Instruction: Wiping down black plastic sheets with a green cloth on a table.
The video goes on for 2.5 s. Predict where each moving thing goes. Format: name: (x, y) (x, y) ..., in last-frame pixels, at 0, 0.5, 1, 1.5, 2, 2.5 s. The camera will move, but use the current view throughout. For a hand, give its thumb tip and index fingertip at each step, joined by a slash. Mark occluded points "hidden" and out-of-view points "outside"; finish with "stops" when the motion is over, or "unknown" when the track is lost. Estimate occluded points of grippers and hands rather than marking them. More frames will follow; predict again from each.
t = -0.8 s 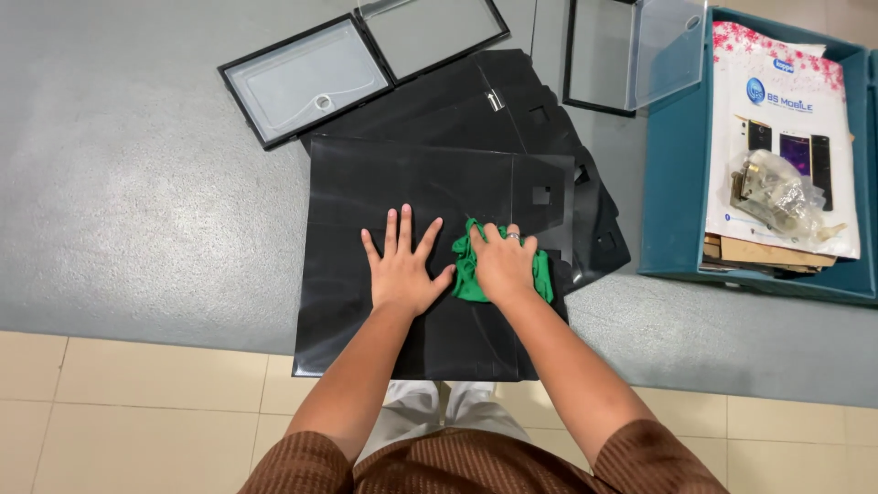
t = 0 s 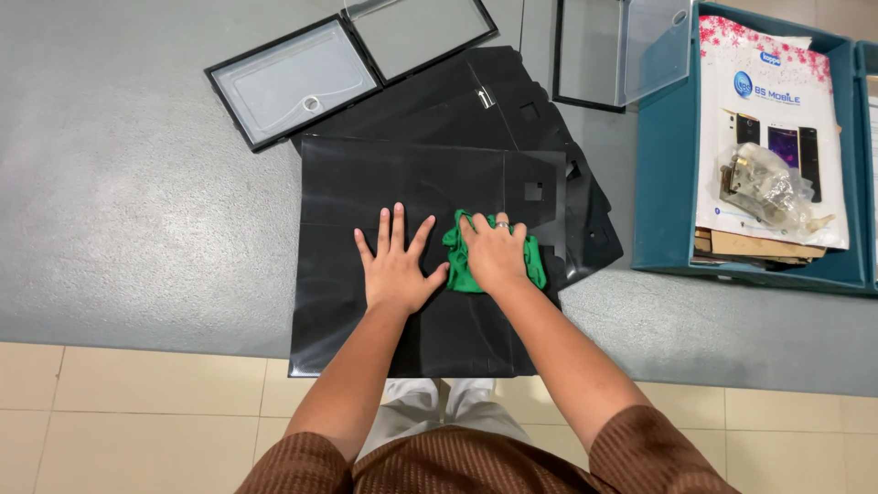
green cloth: (494, 255) (481, 239) (521, 276) (524, 258) stops
right hand: (476, 245)/(466, 216) (460, 231)/(450, 199) (503, 266)/(488, 237) (503, 250)/(489, 224) (506, 245)/(486, 219) (510, 248)/(485, 223)

